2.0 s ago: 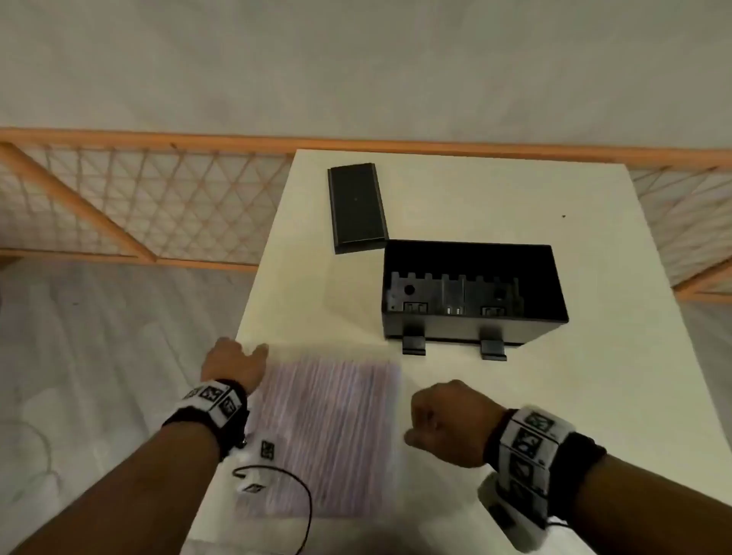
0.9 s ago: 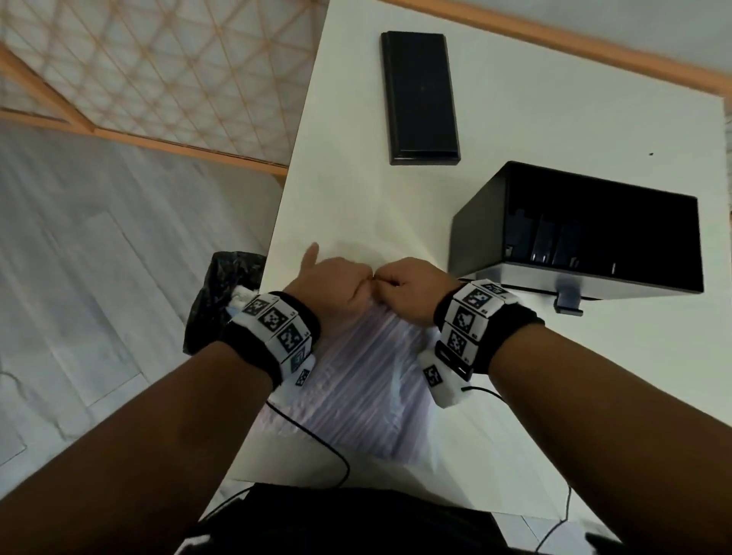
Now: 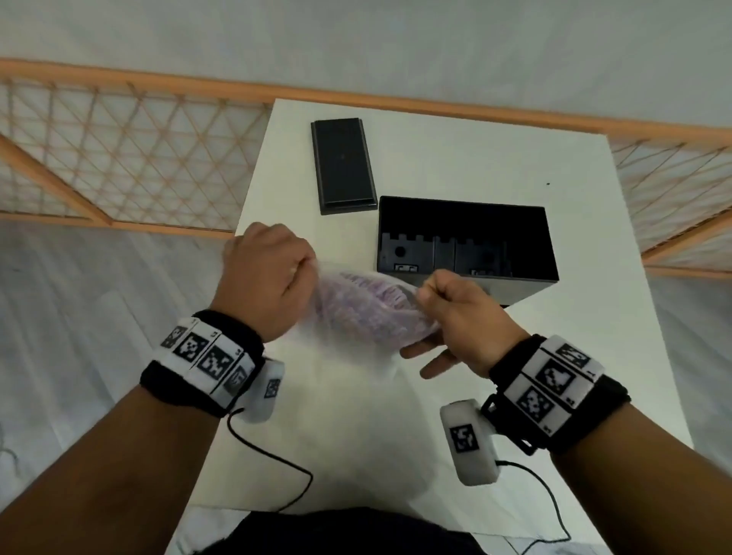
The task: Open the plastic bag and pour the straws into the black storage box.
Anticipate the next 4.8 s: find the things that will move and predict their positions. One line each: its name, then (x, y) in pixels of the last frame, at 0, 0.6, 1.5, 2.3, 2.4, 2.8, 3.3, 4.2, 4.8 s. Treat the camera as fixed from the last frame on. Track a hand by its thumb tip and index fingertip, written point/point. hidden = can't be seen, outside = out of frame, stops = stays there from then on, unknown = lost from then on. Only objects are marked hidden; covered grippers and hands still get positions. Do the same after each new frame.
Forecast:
clear plastic bag: (364, 315) (284, 280) (442, 91) (445, 169) (443, 179) (455, 181) (463, 178) (472, 143) (478, 108)
bunch of pink and blue striped straws: (364, 309) (280, 274) (473, 80) (456, 164) (455, 179) (474, 177) (492, 165) stops
left hand: (304, 260)/(303, 278) (222, 218)/(276, 243) (472, 115)/(443, 111) (445, 247)/(424, 179) (441, 257)/(423, 182) (445, 199)/(433, 162) (475, 172)/(447, 162) (348, 46)/(379, 66) (308, 18)/(378, 47)
right hand: (418, 286)/(421, 308) (312, 251)/(316, 268) (450, 89)/(454, 109) (432, 232)/(454, 165) (433, 239)/(454, 175) (450, 235)/(461, 178) (429, 231)/(436, 167) (533, 79)/(527, 112) (531, 32)/(547, 71)

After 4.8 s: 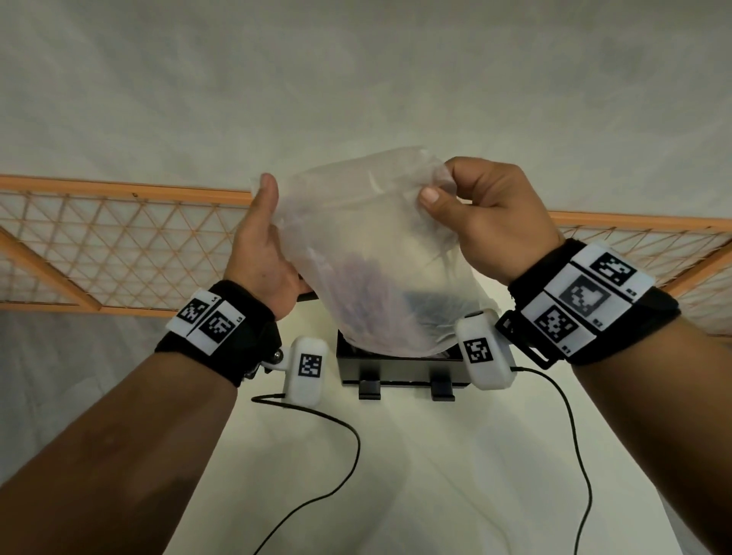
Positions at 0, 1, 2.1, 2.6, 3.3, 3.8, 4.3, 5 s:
clear plastic bag: (377, 249) (374, 271) (356, 222) (368, 154) (413, 179) (215, 210) (290, 353) (279, 347)
bunch of pink and blue striped straws: (368, 303) (368, 303) (368, 303) (368, 303) (368, 303) (368, 303) (368, 303) (365, 354)
black storage box: (414, 346) (414, 346) (414, 346) (414, 346) (414, 346) (414, 346) (415, 340) (416, 378)
left hand: (265, 178)/(323, 189) (300, 234)/(296, 231) (242, 225)/(323, 234) (345, 223)/(326, 196) (418, 272)/(359, 132) (214, 229)/(187, 198) (291, 366)/(281, 359) (306, 388)/(307, 390)
right hand: (423, 189)/(440, 212) (404, 206)/(407, 221) (426, 144)/(421, 174) (472, 71)/(450, 102) (417, 198)/(426, 218) (419, 264)/(432, 268) (434, 367)/(432, 360) (438, 411)/(436, 413)

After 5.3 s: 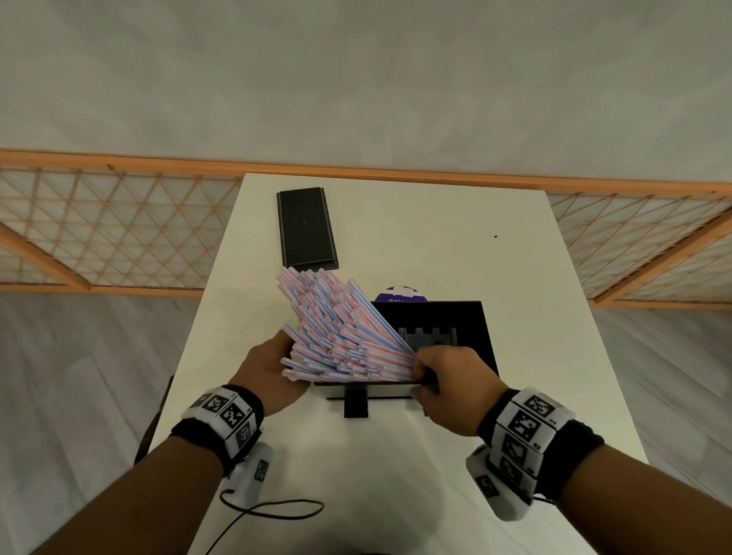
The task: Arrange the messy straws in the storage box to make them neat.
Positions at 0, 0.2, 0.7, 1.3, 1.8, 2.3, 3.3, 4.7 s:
bunch of pink and blue striped straws: (342, 334) (339, 336) (315, 330) (325, 325) (334, 330) (339, 325) (340, 325) (306, 315)
left hand: (304, 382)/(309, 357) (324, 403)/(308, 384) (352, 397)/(341, 348) (357, 381)/(335, 340) (359, 387)/(345, 350) (361, 339)/(343, 339) (316, 308)/(294, 310) (376, 342)/(317, 318)
right hand: (417, 386)/(422, 386) (400, 395)/(416, 384) (372, 385)/(356, 333) (383, 353)/(408, 307) (374, 394)/(397, 391) (373, 377)/(383, 380) (386, 404)/(382, 378) (347, 393)/(351, 363)

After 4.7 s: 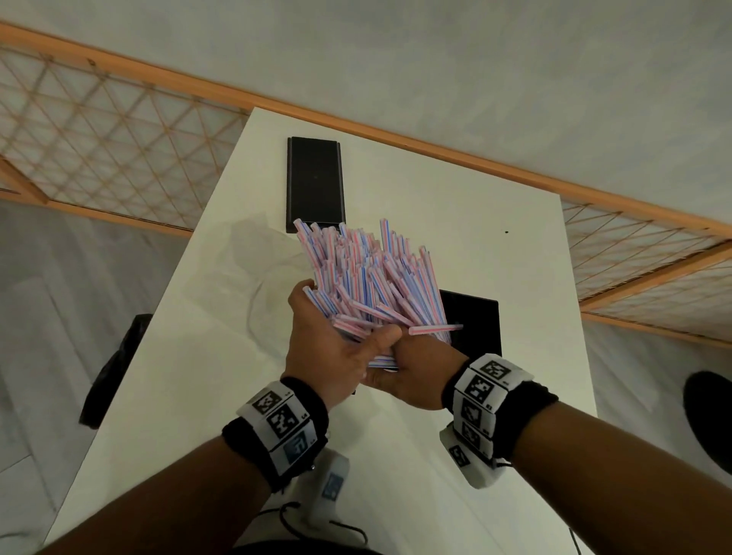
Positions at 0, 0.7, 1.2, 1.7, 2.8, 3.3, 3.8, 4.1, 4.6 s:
left hand: (397, 324)/(329, 286) (366, 301)/(313, 282) (368, 307)/(316, 284) (386, 317)/(324, 279) (374, 327)/(321, 292) (367, 294)/(316, 275) (386, 323)/(330, 284) (386, 306)/(324, 268) (371, 294)/(326, 272)
right hand: (352, 371)/(355, 339) (417, 360)/(421, 360) (380, 396)/(405, 380) (360, 389)/(381, 357) (390, 384)/(408, 349) (383, 388)/(404, 375) (365, 380)/(374, 345) (354, 380)/(372, 355) (388, 393)/(390, 368)

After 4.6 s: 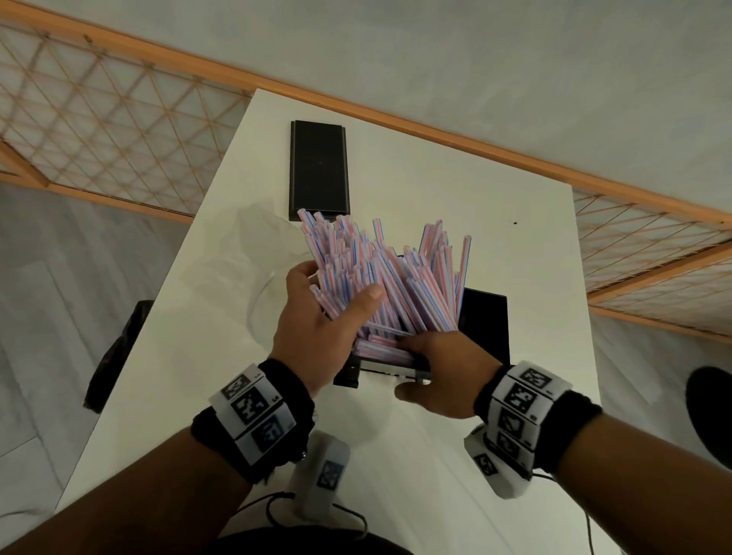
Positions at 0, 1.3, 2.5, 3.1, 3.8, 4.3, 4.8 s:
left hand: (376, 287)/(329, 263) (394, 329)/(330, 279) (389, 306)/(352, 292) (391, 311)/(350, 293) (388, 344)/(342, 296) (389, 351)/(345, 295) (400, 337)/(344, 280)
right hand: (391, 388)/(394, 361) (368, 376)/(395, 342) (388, 375)/(423, 377) (406, 394)/(413, 372) (399, 394)/(419, 375) (388, 382)/(411, 354) (364, 376)/(374, 335)

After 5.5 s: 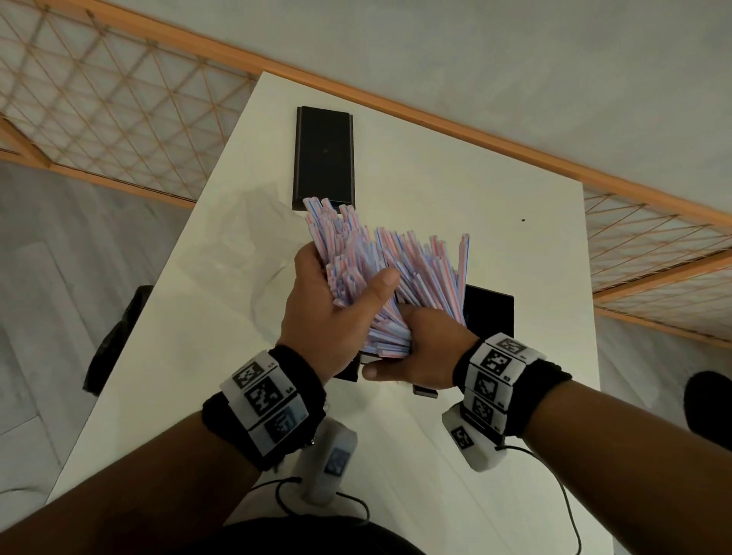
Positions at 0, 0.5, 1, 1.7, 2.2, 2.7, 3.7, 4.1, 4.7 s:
left hand: (393, 272)/(345, 245) (386, 280)/(346, 257) (377, 245)/(347, 246) (366, 249)/(333, 232) (375, 255)/(314, 230) (385, 270)/(328, 240) (383, 263)/(332, 239) (387, 277)/(338, 251) (402, 275)/(340, 245)
right hand: (359, 371)/(376, 336) (406, 380)/(422, 354) (379, 378)/(410, 362) (362, 363)/(395, 358) (425, 384)/(436, 352) (372, 376)/(393, 339) (414, 371)/(442, 349) (372, 374)/(395, 354) (362, 370)/(373, 318)

